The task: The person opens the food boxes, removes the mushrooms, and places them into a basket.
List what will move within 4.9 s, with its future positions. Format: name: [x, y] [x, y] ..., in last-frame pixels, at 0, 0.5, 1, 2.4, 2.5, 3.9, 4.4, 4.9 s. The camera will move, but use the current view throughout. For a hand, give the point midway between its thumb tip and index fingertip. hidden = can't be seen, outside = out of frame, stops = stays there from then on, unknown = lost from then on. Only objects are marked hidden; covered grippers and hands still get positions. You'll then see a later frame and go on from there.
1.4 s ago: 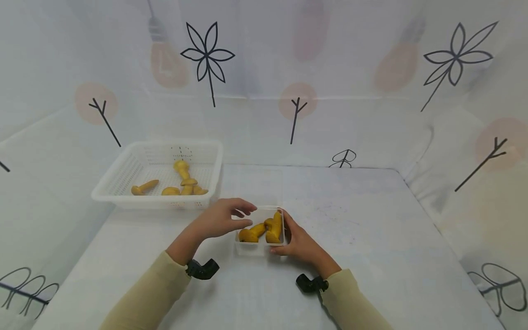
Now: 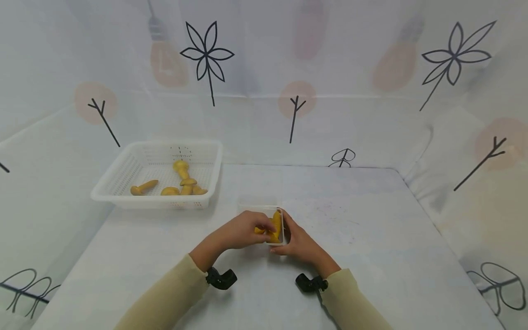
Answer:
yellow mushroom with tapered stem: [276, 228] [274, 226] [269, 223] [217, 180] [214, 179] [190, 188] hidden hidden
left hand: [281, 237] [280, 239] [274, 233] [221, 187] [219, 186] [199, 187] [204, 188] [213, 189]

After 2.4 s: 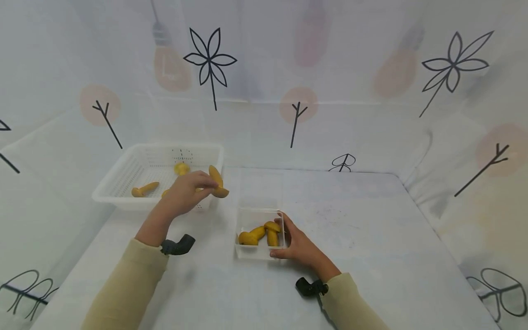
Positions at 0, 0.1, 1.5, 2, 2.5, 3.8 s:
yellow mushroom with tapered stem: [218, 182] [215, 181] [191, 190] hidden hidden [192, 192]
left hand: [222, 190] [220, 189] [200, 190] [205, 191] [214, 192] [251, 213]

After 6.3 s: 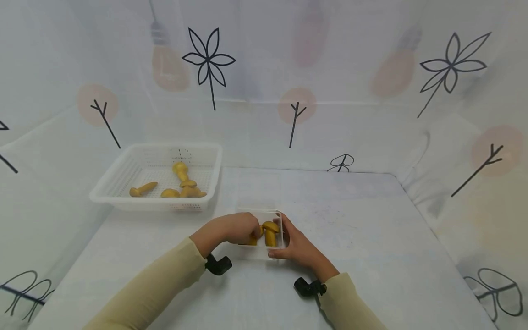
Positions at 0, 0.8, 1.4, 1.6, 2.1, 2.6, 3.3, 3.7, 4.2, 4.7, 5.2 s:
yellow mushroom with thick stem: [253, 239] [252, 237] [250, 239] [251, 239] [256, 239] [256, 238] [250, 213] [236, 200] [215, 182] [203, 176] [204, 174]
left hand: [261, 243] [260, 239] [258, 235] [262, 234] [264, 243] [266, 241] [259, 229] [247, 215] [226, 196] [211, 188] [212, 186]

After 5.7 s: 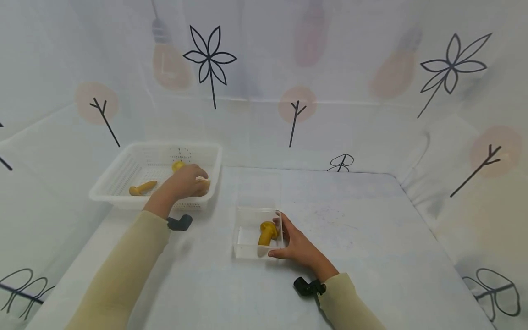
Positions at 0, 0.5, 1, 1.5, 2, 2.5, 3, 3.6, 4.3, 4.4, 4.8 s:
yellow mushroom with wide cap: [266, 233] [266, 233] [266, 233] [266, 233] [266, 233] [266, 233] [268, 233] [268, 232] [268, 231] [268, 229] [267, 222]
left hand: [213, 182] [225, 187] [240, 197] [255, 207] [268, 218] [276, 225] [276, 233] [275, 235] [275, 233] [274, 232] [274, 226]

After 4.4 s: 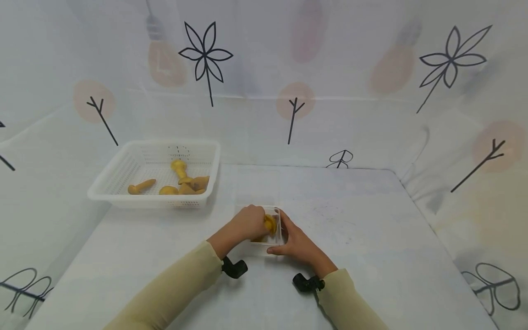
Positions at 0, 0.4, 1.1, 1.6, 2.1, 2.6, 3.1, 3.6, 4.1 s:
yellow mushroom with wide cap: [266, 226] [266, 220] [256, 205] [237, 188] [215, 172] [195, 166] [179, 172] [176, 179] [177, 185]
left hand: [272, 230] [272, 224] [264, 209] [246, 190] [223, 172] [201, 166] [184, 172] [179, 182] [181, 183]

